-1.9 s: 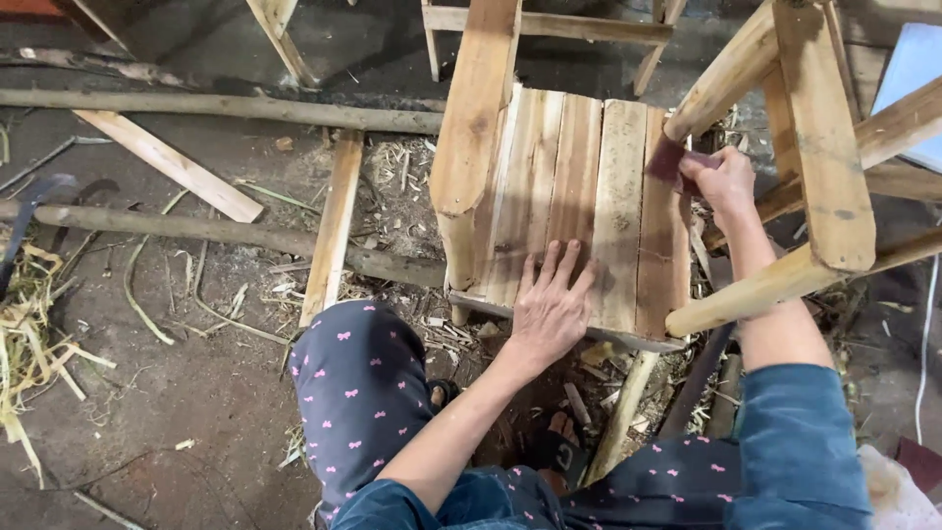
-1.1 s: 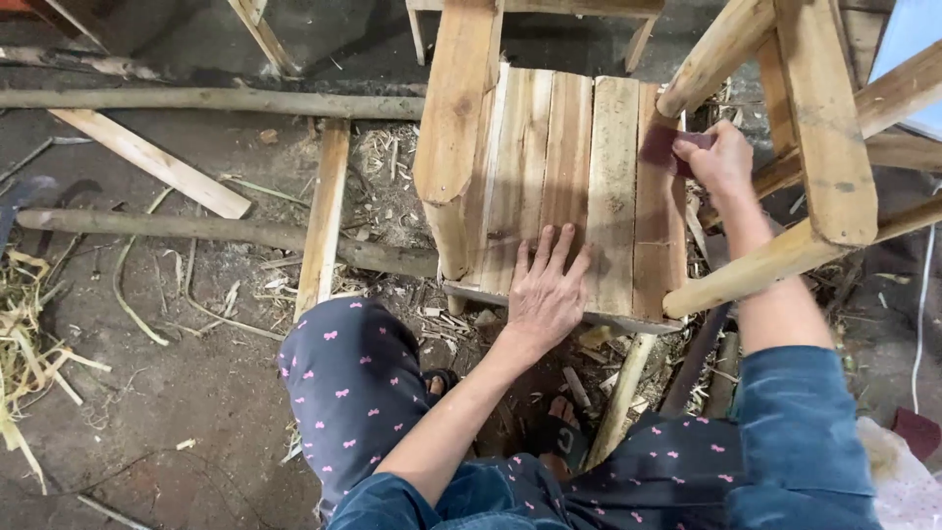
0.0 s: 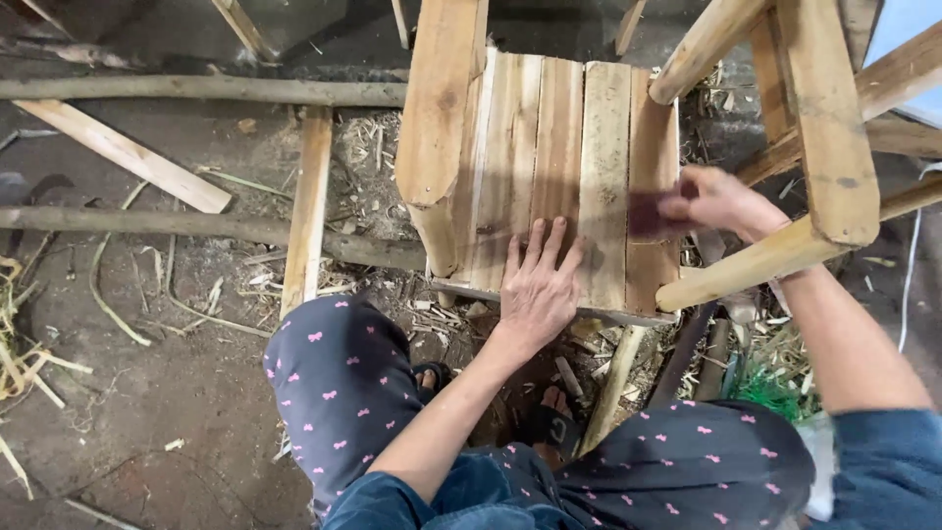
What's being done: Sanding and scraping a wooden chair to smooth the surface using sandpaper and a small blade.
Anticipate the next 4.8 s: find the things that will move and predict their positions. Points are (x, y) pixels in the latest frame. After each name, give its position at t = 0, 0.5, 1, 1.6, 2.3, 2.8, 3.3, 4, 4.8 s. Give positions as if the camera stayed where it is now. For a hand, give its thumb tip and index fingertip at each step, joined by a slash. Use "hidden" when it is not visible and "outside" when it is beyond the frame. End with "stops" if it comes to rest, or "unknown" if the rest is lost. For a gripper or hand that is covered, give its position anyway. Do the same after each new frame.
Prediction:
folded maroon sandpaper: (652, 215) (659, 232) (661, 219) (678, 161) (682, 120) (678, 138) (671, 124) (664, 243) (667, 232)
right hand: (662, 201)/(670, 190) (659, 227)/(673, 216) (680, 217)/(695, 210) (681, 163)/(704, 160) (687, 131)/(706, 126) (688, 154)/(705, 153) (684, 139)/(704, 142) (673, 235)/(691, 230) (674, 233)/(692, 226)

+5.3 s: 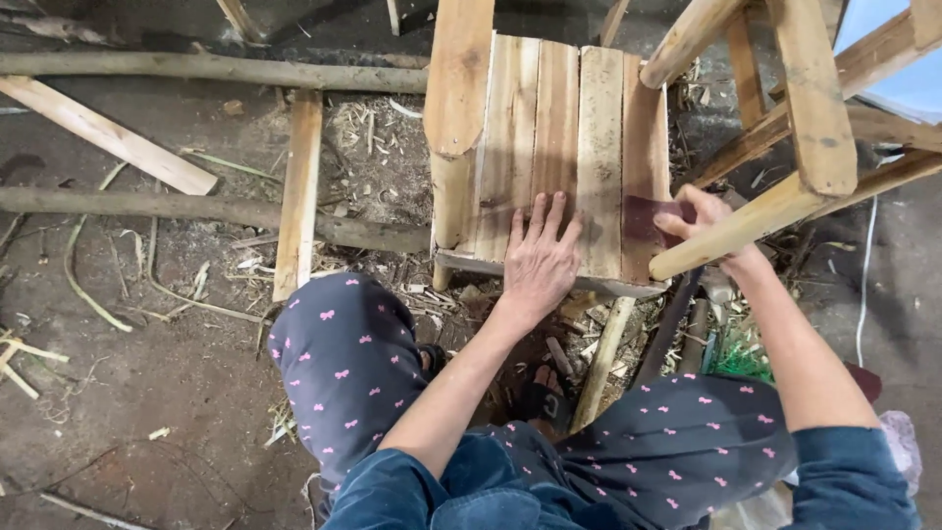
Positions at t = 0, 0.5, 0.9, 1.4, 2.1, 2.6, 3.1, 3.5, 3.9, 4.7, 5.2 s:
folded maroon sandpaper: (649, 219) (717, 170) (650, 215) (665, 132) (647, 138) (824, 236) (862, 260) (884, 237) outside (592, 204) (593, 200)
left hand: (571, 245)/(579, 211) (574, 243)/(576, 210) (575, 243)/(576, 210) (576, 243)/(581, 202) (571, 238)/(581, 203) (603, 250)/(597, 229) (656, 160)/(691, 182) (642, 256)/(642, 252) (609, 279)/(618, 263) (603, 279)/(607, 264) (597, 272)/(596, 258)
right hand: (652, 221)/(671, 214) (730, 176)/(748, 173) (667, 210)/(677, 205) (678, 137)/(691, 137) (656, 148)/(671, 144) (831, 229)/(820, 232) (868, 255)/(849, 258) (891, 240)/(868, 247) outside (595, 214)/(601, 202) (601, 213)/(597, 193)

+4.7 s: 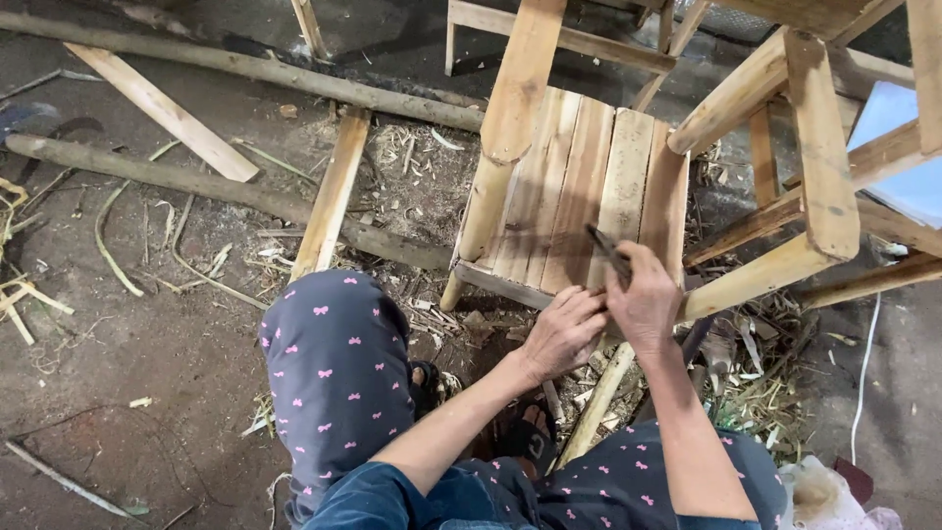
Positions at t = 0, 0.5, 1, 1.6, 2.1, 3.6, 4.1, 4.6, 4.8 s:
folded maroon sandpaper: (608, 252) (609, 248) (614, 241) (685, 172) (685, 176) (619, 178) (521, 212) stops
left hand: (608, 321)/(614, 308) (603, 313)/(604, 301) (615, 332)/(620, 326) outside outside outside outside outside outside
right hand: (609, 263)/(616, 252) (614, 263)/(614, 243) (618, 252)/(611, 239) (694, 181)/(692, 173) (693, 182)/(703, 177) (629, 182)/(648, 172) (881, 339)/(872, 317) (785, 502)/(801, 493) outside

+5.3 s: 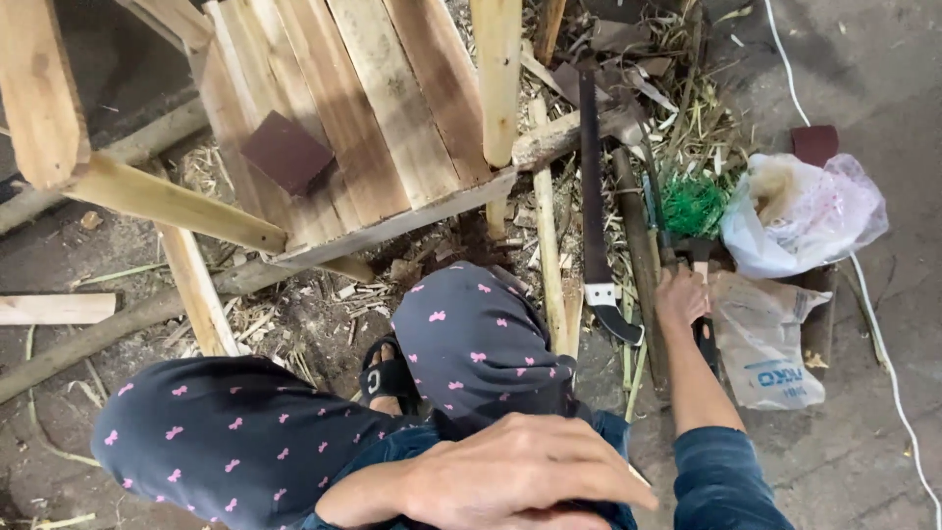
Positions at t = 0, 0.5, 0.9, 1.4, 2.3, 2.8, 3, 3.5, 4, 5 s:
small blade with wooden handle: (655, 236) (655, 236) (668, 244) (770, 293) (433, 188) (404, 155) (407, 167) (429, 184) (408, 134) (461, 187)
curved dark sickle: (699, 250) (682, 168) (651, 192) stops
left hand: (594, 529)/(646, 498) (616, 450)/(650, 416) (524, 492)/(556, 458) (379, 238)/(344, 209) (402, 228)/(382, 202) (400, 231)/(388, 207) (401, 228)/(388, 204) (400, 233)/(386, 209) (399, 226)/(388, 201) (392, 85)/(398, 91)
right hand: (662, 272)/(679, 268) (665, 283)/(682, 278) (676, 273)/(695, 274) (792, 391)/(793, 304) (434, 242)/(423, 197) (400, 208)/(389, 168) (401, 220)/(392, 179) (407, 225)/(404, 182) (403, 190)/(391, 150) (465, 239)/(454, 202)

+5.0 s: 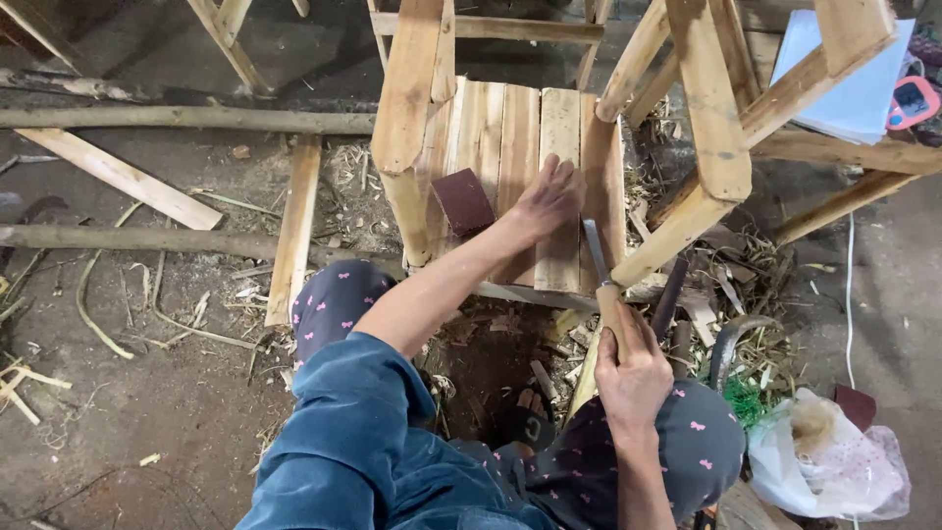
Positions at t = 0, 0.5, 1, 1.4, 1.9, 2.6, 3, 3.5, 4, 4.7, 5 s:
small blade with wooden handle: (606, 289) (605, 289) (599, 286) (597, 277) (583, 268) (561, 265) (558, 267) (566, 268) (576, 280) stops
left hand: (568, 186)/(568, 192) (555, 194)/(559, 176) (563, 134)/(558, 139) (554, 157)/(549, 145) (560, 181)/(560, 167) (555, 150)/(546, 157) outside/(517, 5) (449, 85)/(446, 97) (553, 182)/(552, 184) (558, 16)/(564, 16) (523, 244)/(532, 237)
right hand: (606, 331)/(616, 300) (604, 346)/(619, 308) (595, 332)/(604, 298) (594, 318)/(595, 288) (577, 319)/(596, 286) (556, 324)/(571, 285) (558, 339)/(564, 282) (567, 330)/(581, 288) (580, 341)/(592, 303) (582, 344)/(595, 303) (584, 336)/(604, 299)

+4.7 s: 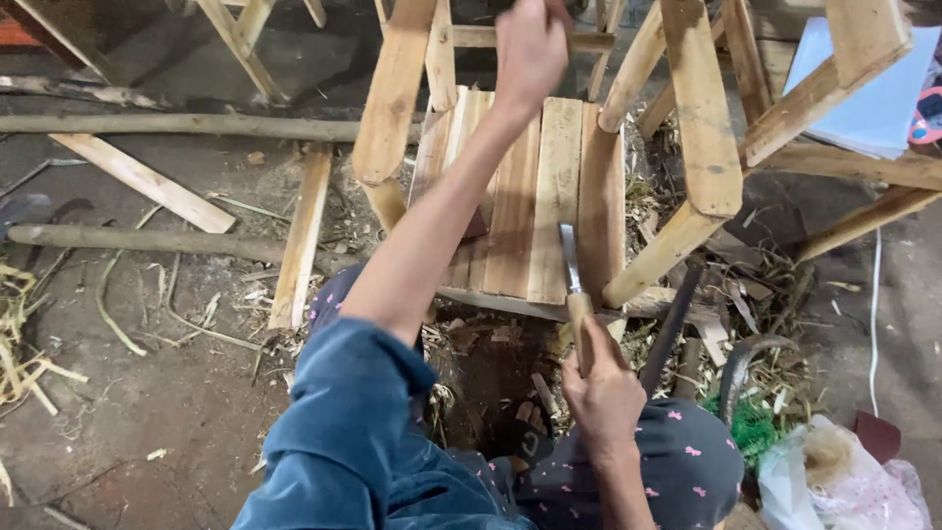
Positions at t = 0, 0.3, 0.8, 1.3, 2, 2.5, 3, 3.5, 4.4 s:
small blade with wooden handle: (577, 296) (578, 297) (579, 296) (577, 292) (571, 283) (573, 279) (576, 276) (577, 269) (573, 253)
left hand: (554, 27)/(560, 27) (518, 256)/(529, 248) (556, 198)/(555, 206) (547, 192)/(558, 186) (569, 180)/(571, 180) (573, 160)/(565, 164) (600, 59)/(600, 67) (532, 309)/(540, 277) (533, 314)/(548, 276)
right hand: (578, 359)/(591, 317) (579, 351)/(599, 314) (582, 350)/(600, 311) (579, 350)/(598, 311) (571, 346)/(606, 313) (570, 340)/(591, 308) (579, 337)/(593, 303) (575, 319)/(592, 294) (577, 286)/(580, 258)

